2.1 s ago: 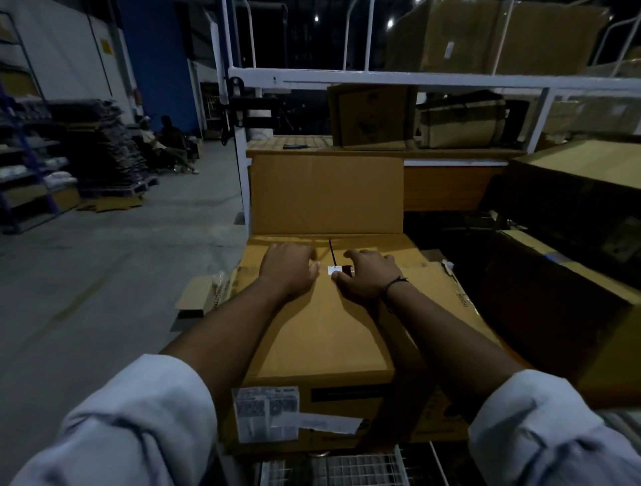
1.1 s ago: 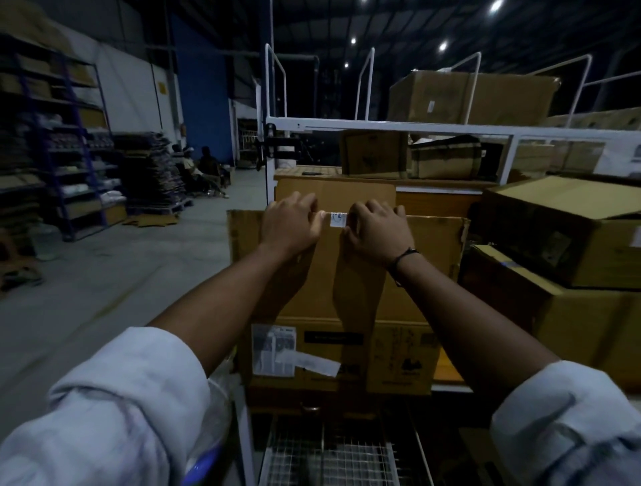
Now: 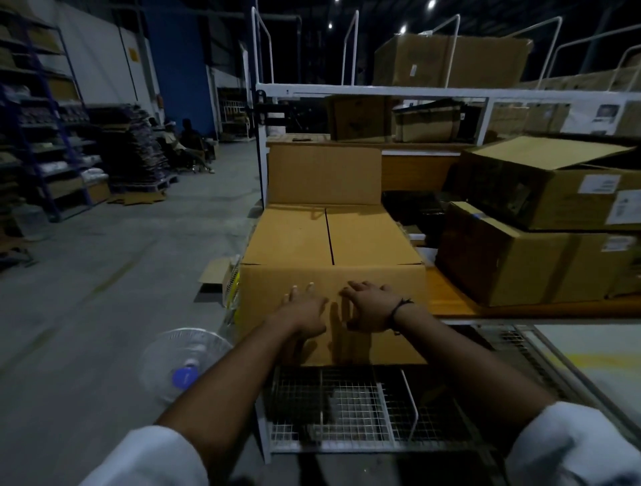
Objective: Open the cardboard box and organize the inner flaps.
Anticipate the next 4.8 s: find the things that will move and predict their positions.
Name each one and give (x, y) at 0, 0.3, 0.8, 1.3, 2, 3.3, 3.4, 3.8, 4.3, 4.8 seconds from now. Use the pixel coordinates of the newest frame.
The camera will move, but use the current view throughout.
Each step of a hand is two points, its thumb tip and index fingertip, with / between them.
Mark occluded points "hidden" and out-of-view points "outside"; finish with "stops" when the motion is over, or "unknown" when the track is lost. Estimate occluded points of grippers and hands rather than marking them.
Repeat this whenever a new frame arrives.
left hand: (322, 325)/(326, 296) (312, 304)/(313, 264) (312, 300)/(311, 260) (296, 271)/(290, 240) (274, 265)/(257, 253) (375, 274)/(359, 258) (369, 275)/(352, 259) (341, 277)/(328, 261) (323, 286)/(316, 261) (305, 303)/(293, 261)
right hand: (345, 325)/(341, 290) (341, 299)/(338, 258) (320, 282)/(331, 260) (286, 220)/(298, 189) (280, 255)/(280, 248) (407, 259)/(422, 258) (408, 257)/(419, 258) (356, 279)/(358, 261) (329, 294)/(327, 266) (359, 298)/(360, 265)

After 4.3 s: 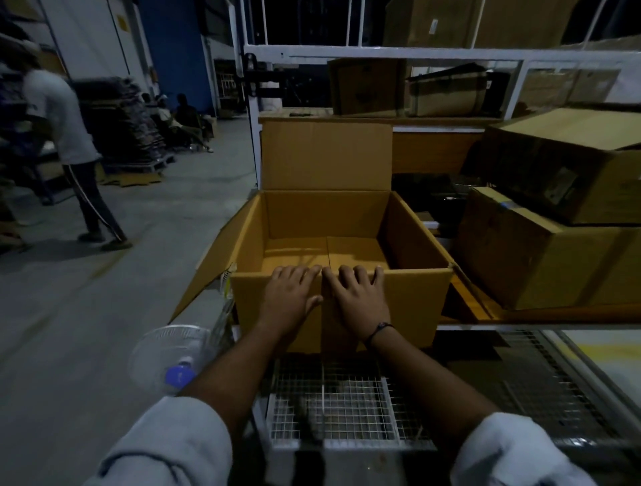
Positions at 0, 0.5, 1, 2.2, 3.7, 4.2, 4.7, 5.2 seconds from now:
large brown cardboard box: (334, 261) (333, 261) (332, 263) (330, 262) (330, 263) (333, 263) (332, 263) (400, 207)
left hand: (323, 295)/(315, 264) (302, 314)/(288, 264) (285, 320)/(267, 266) (265, 315)/(248, 272) (307, 302)/(295, 262) (307, 305)/(300, 252) (303, 306)/(297, 254) (338, 262)/(330, 243)
right hand: (330, 304)/(329, 270) (366, 308)/(368, 268) (378, 314)/(388, 266) (392, 304)/(412, 264) (386, 291)/(419, 260) (353, 310)/(357, 260) (360, 307)/(358, 260) (379, 268)/(380, 246)

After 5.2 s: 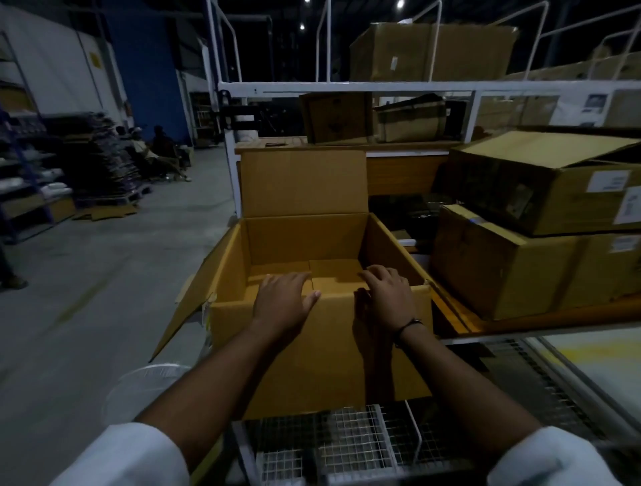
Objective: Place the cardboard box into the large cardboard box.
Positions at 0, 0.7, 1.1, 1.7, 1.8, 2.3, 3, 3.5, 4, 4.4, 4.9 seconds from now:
yellowish cardboard box with two white labels: (549, 180) (549, 180) (549, 180) (564, 168) (564, 169) (562, 176) (566, 182) (567, 186) (564, 187) (528, 186) (399, 206)
left hand: (319, 288)/(310, 269) (436, 260)/(432, 242) (513, 237)/(508, 218) (586, 192)/(584, 150) (586, 194)/(583, 149) (549, 199)/(550, 159) (511, 201)/(519, 159) (511, 208)/(503, 163) (502, 207)/(490, 166) (464, 209)/(451, 166) (347, 238)/(329, 193)
right hand: (360, 291)/(359, 269) (471, 256)/(483, 237) (545, 247)/(564, 227) (611, 213)/(633, 193) (616, 210)/(637, 190) (611, 206)/outside (620, 207)/outside (614, 214)/outside (615, 212)/outside (579, 218)/outside (449, 242)/(493, 194)

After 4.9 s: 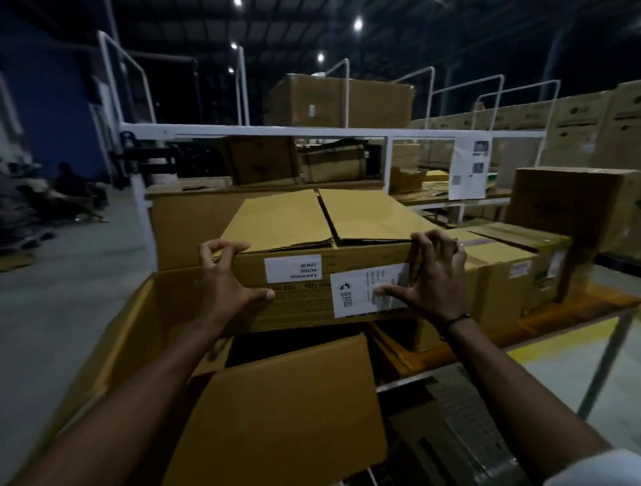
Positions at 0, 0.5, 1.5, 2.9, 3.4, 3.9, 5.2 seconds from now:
yellowish cardboard box with two white labels: (325, 256) (233, 286) (241, 315) (248, 313) (245, 315) (246, 313) (231, 319)
left hand: (273, 294)/(249, 246) (172, 337)/(139, 282) (269, 339)/(258, 327) (372, 312)/(360, 311) (370, 310)/(363, 308) (315, 324)/(309, 310) (123, 357)/(114, 347)
right hand: (379, 289)/(414, 238) (291, 316)/(323, 262) (276, 338)/(282, 340) (373, 316)/(367, 314) (374, 312)/(368, 308) (322, 285)/(323, 278) (123, 363)/(119, 352)

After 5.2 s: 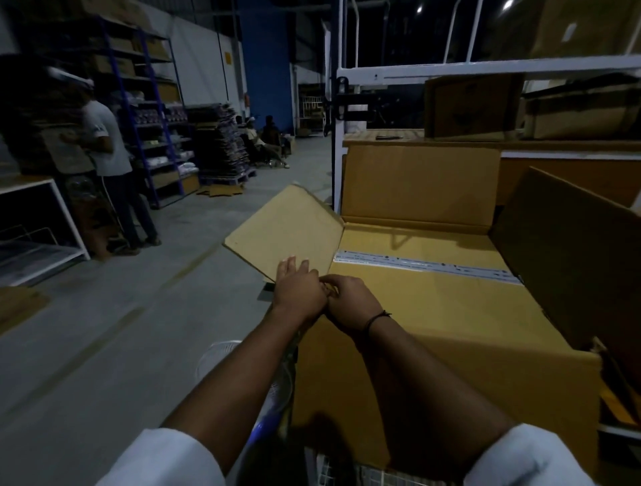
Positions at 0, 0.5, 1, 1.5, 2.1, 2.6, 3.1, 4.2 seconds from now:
yellowish cardboard box with two white labels: (421, 281) (417, 275) (420, 271) (426, 258) (435, 280) (434, 302) stops
left hand: (322, 283)/(313, 273) (313, 280)/(302, 272) (329, 270)/(318, 262) (377, 225)/(380, 206) (422, 262)/(412, 274) (403, 390)/(405, 301) (400, 382)/(389, 304) (395, 379)/(377, 313)
right hand: (323, 289)/(319, 279) (375, 280)/(379, 269) (404, 265)/(414, 255) (419, 227)/(425, 221) (463, 263)/(457, 269) (431, 400)/(440, 305) (437, 391)/(447, 314) (397, 375)/(412, 321)

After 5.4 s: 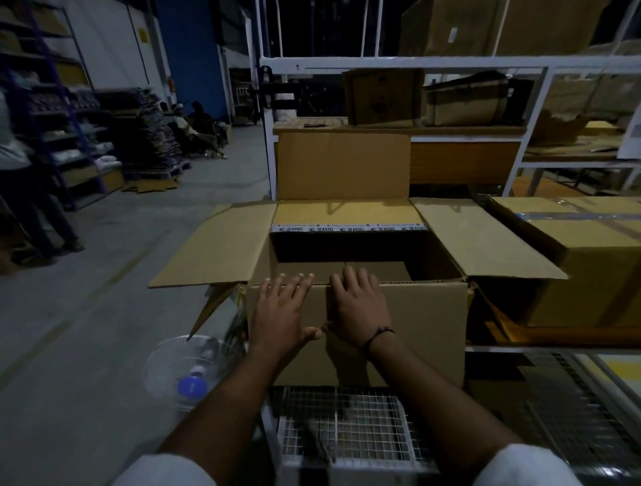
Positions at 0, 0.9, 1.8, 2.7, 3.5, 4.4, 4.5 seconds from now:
yellowish cardboard box with two white labels: (351, 266) (341, 264) (343, 258) (347, 230) stops
left hand: (326, 329)/(308, 272) (322, 333)/(308, 281) (332, 268)/(321, 284) (346, 198)/(340, 175) (334, 206)/(335, 170) (330, 201)/(318, 168) (327, 201)/(313, 168)
right hand: (321, 326)/(334, 277) (320, 291)/(341, 287) (332, 268)/(347, 281) (360, 191)/(365, 177) (343, 191)/(342, 174) (376, 193)/(386, 167) (376, 191)/(388, 164)

